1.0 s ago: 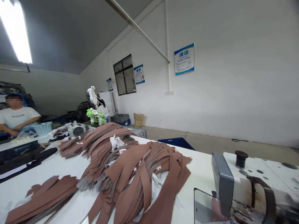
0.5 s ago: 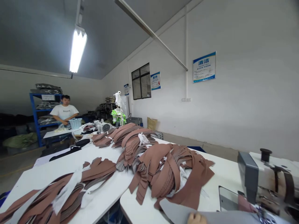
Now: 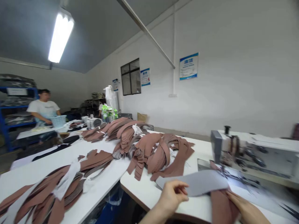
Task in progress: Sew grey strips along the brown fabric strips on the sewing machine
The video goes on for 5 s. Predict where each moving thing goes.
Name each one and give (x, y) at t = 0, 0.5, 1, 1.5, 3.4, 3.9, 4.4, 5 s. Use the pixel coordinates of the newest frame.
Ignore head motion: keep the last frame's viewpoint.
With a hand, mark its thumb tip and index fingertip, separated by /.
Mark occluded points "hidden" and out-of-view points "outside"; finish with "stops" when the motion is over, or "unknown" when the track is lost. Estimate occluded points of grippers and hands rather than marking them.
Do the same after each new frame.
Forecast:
grey fabric strip: (194, 183) (192, 182) (191, 180) (192, 177) hidden hidden (192, 176) (198, 175)
brown fabric strip with grey backing: hidden (217, 220) (220, 222) (219, 218) hidden hidden (226, 196) (224, 204)
left hand: (188, 201)/(188, 189) (193, 200)/(191, 187) (199, 196)/(194, 184) (206, 182)/(201, 173) unknown

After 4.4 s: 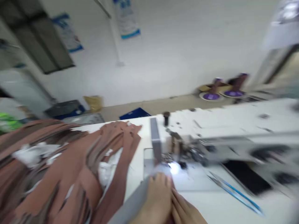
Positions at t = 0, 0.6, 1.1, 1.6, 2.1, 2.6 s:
grey fabric strip: (132, 204) (139, 198) (139, 199) (144, 196) (147, 191) (150, 186)
brown fabric strip with grey backing: (171, 219) outside outside outside stops
left hand: (167, 190)/(169, 180) (164, 187)/(169, 178) (164, 184)/(168, 176) (165, 184)/(168, 176) (164, 187)/(168, 179) (166, 189)/(169, 180)
right hand: (176, 214)/(166, 200) (175, 215)/(171, 204) (174, 211)/(170, 200) (175, 209)/(170, 197) stops

